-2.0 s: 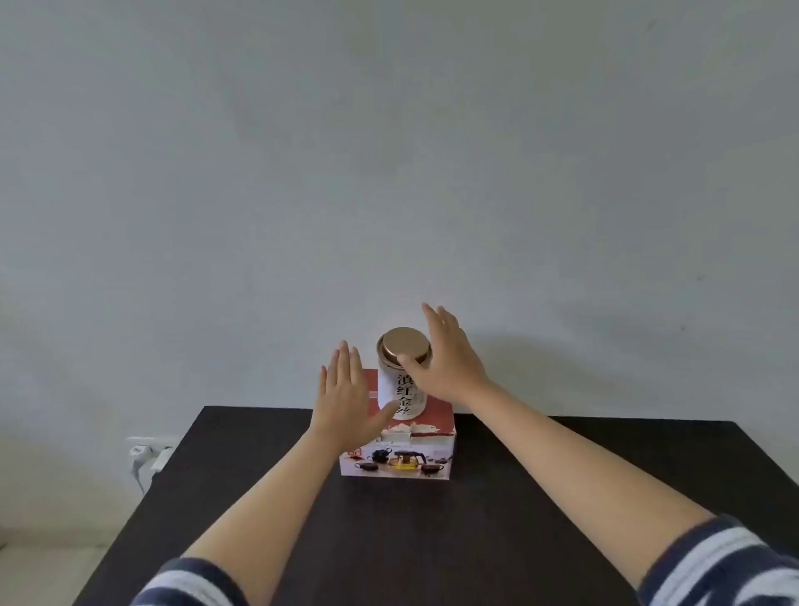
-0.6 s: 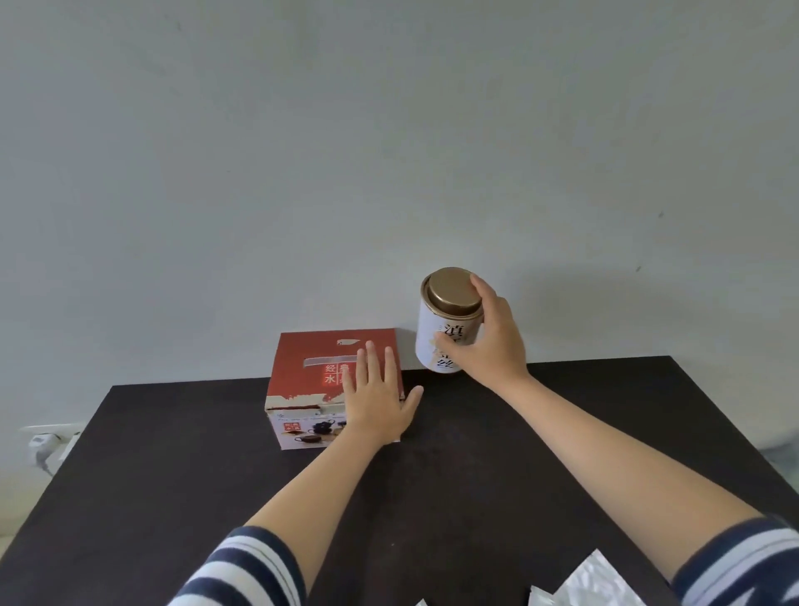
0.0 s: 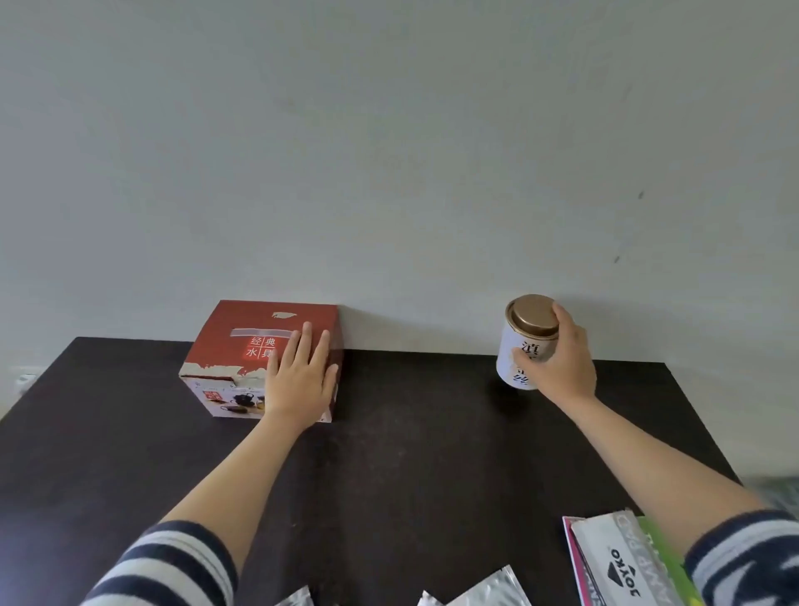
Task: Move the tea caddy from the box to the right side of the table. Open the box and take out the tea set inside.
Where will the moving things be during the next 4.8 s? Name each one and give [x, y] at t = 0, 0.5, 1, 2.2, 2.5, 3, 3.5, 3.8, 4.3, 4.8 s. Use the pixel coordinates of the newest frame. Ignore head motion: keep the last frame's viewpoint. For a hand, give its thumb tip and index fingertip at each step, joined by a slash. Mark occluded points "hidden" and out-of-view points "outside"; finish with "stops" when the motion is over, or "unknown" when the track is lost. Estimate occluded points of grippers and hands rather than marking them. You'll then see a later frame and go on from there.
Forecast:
white tea caddy with gold lid: [528, 342] [575, 358] [572, 353] [566, 357] stops
left hand: [335, 363]/[323, 328] [333, 364]/[322, 331] [331, 366]/[321, 333] [234, 356]/[203, 322] [222, 377]/[202, 351] [226, 374]/[222, 336] [226, 374]/[220, 336] [228, 377]/[222, 336] [226, 372]/[221, 336] [234, 369]/[223, 337]
right hand: [516, 353]/[555, 304] [561, 367]/[603, 328] [562, 367]/[604, 329] [292, 373]/[334, 337] [273, 374]/[315, 346] [266, 411]/[268, 372] [260, 410]/[263, 379] [255, 417]/[260, 377] [264, 402]/[286, 358] [305, 369]/[330, 362]

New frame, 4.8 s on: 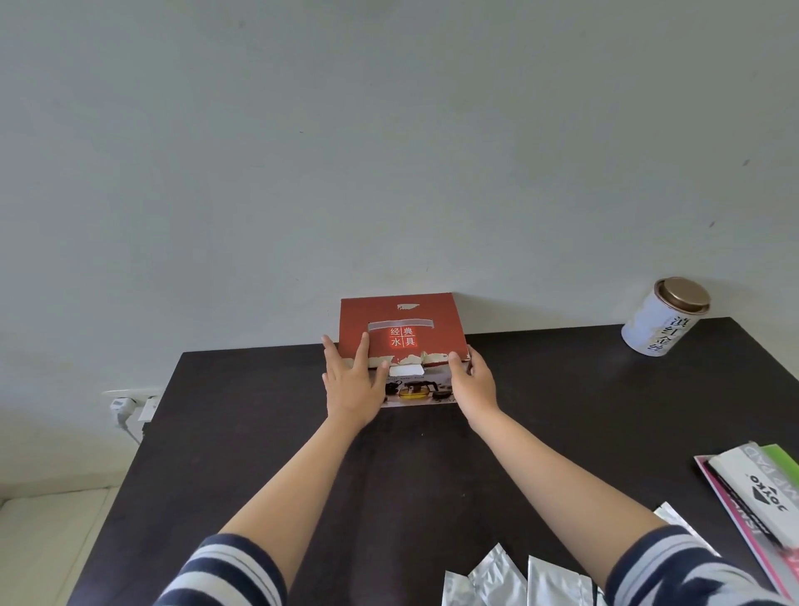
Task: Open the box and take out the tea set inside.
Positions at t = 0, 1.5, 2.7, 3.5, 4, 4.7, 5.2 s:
red cardboard tea set box: [403, 351] [403, 424] [397, 413] [397, 434] [395, 434] [400, 442] [400, 438]
left hand: [387, 358]/[363, 331] [378, 428]/[316, 393] [377, 385]/[342, 347] [360, 407]/[328, 373] [349, 405]/[331, 374] stops
right hand: [450, 352]/[461, 344] [455, 413]/[475, 377] [406, 382]/[428, 340] [374, 458]/[401, 387] [366, 464]/[402, 395] [521, 401]/[508, 379] [507, 419]/[542, 390]

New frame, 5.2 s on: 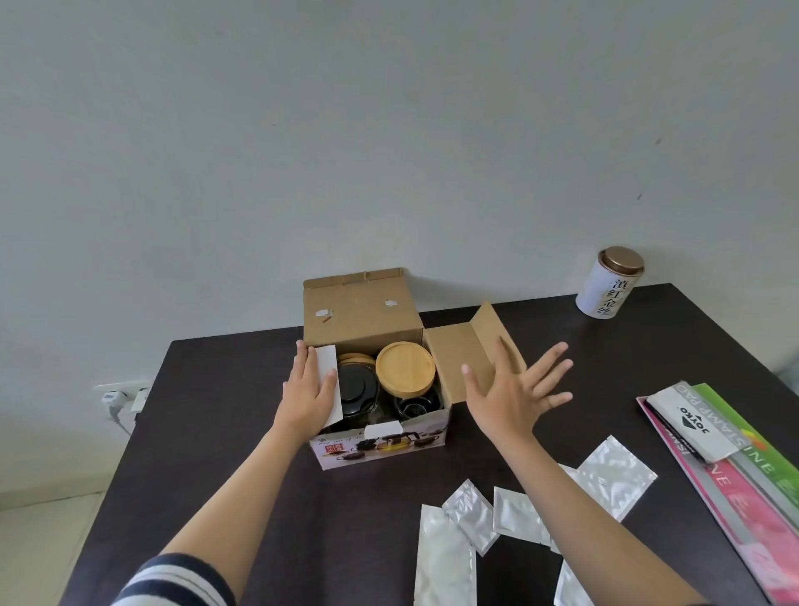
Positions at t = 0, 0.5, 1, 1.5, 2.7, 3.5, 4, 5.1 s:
stack of round bamboo coasters: [406, 369] [406, 369] [406, 369] [406, 369] [404, 368] [419, 326] [500, 318] [510, 319]
left hand: [333, 368]/[312, 344] [332, 367]/[311, 344] [339, 368]/[314, 339] [360, 384]/[316, 340] [373, 432]/[301, 367] [358, 403]/[307, 374] [335, 373]/[304, 405] [343, 378]/[313, 401]
right hand: [467, 367]/[497, 342] [457, 377]/[507, 352] [429, 370]/[439, 354] [445, 370]/[438, 359] [395, 392]/[417, 329] [405, 356]/[421, 301] [487, 336]/[507, 305] [394, 400]/[409, 372]

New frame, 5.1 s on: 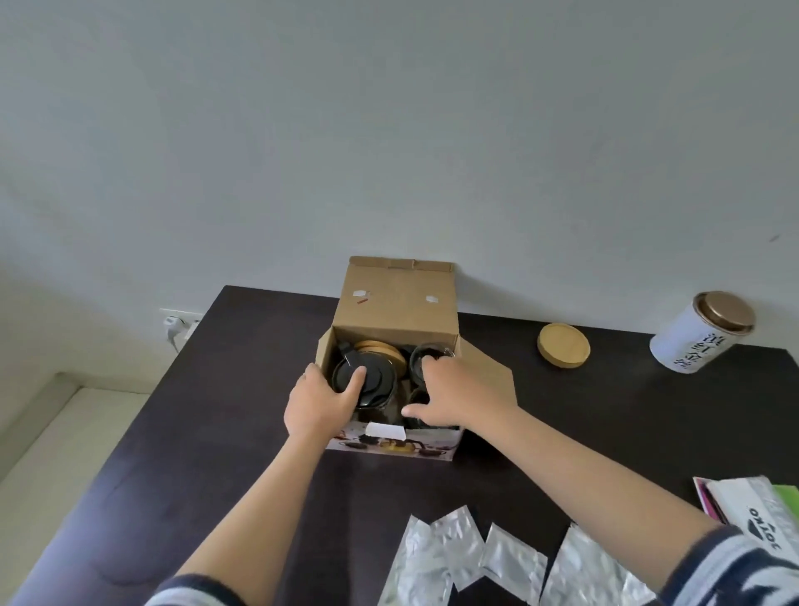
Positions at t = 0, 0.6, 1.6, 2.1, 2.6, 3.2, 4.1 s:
glass teacup with black holder: [422, 402] [421, 394] [657, 357] [626, 342] stops
glass teacup with black holder: [428, 361] [428, 361] [428, 361] [428, 361] [428, 361] [424, 366] [515, 325]
left hand: [361, 368]/[328, 381] [363, 368]/[313, 367] [461, 399]/[369, 349] [459, 400]/[368, 350] [438, 380]/[369, 345] [386, 370]/[313, 343] [384, 371]/[314, 348]
right hand: [405, 405]/[429, 379] [390, 404]/[425, 364] [649, 374]/[650, 340] [625, 360]/[622, 319] [474, 357]/[463, 320] [412, 391]/[427, 341] [499, 340]/[522, 287]

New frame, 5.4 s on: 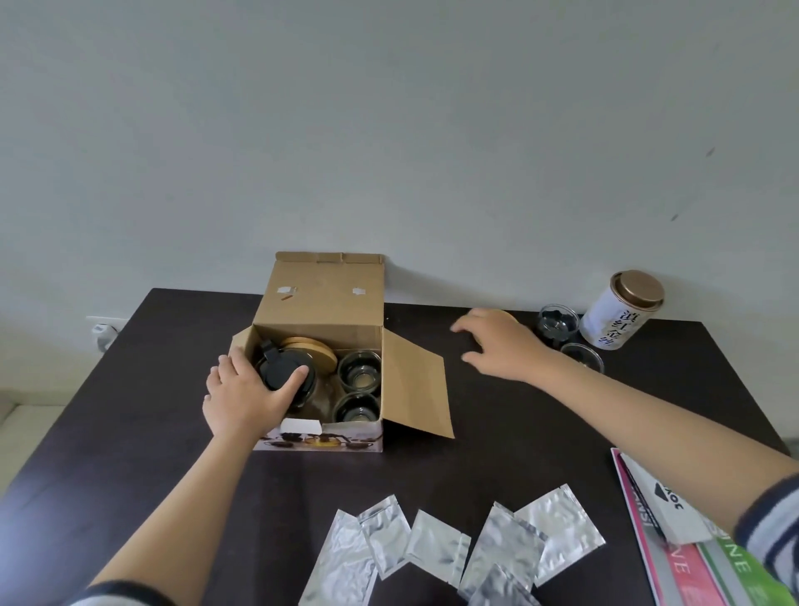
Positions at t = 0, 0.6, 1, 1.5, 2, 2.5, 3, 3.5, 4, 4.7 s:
glass teacup with black holder: [357, 410] [357, 410] [353, 408] [349, 404] [397, 368] [555, 423] [586, 429] [593, 411] stops
right hand: [465, 353]/[452, 327] [368, 402]/[353, 389] [367, 412]/[346, 388] [367, 421]/[352, 386] [407, 383]/[388, 342] [568, 456]/[552, 414] [619, 452]/[577, 403] [587, 412]/[555, 378] [350, 391]/[353, 368] [349, 398]/[353, 365]

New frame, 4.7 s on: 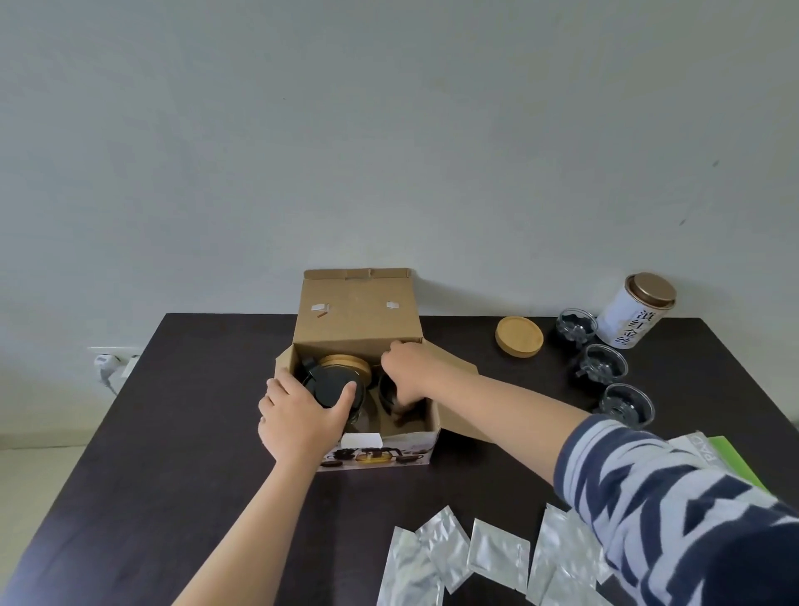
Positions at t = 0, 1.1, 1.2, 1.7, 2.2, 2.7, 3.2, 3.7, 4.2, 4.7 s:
glass teacup with black holder: [397, 394] [665, 369] [680, 373] [665, 383] stops
stack of round bamboo coasters: [346, 365] [346, 365] [346, 365] [346, 365] [346, 365] [346, 365] [348, 364] [350, 358] [430, 328] [499, 386]
left hand: [352, 383]/[282, 373] [353, 382]/[299, 367] [351, 383]/[299, 365] [348, 385]/[297, 370] [349, 384]/[300, 368] [351, 384]/[301, 367] [351, 385]/[303, 368] stops
right hand: [396, 412]/[395, 378] [679, 401]/[648, 347] [696, 403]/[661, 349] [678, 410]/[650, 364] [634, 354]/[614, 321] [408, 359]/[397, 339] [368, 370]/[359, 362] [366, 359]/[358, 356] [440, 328]/[437, 312] [510, 396]/[505, 383]

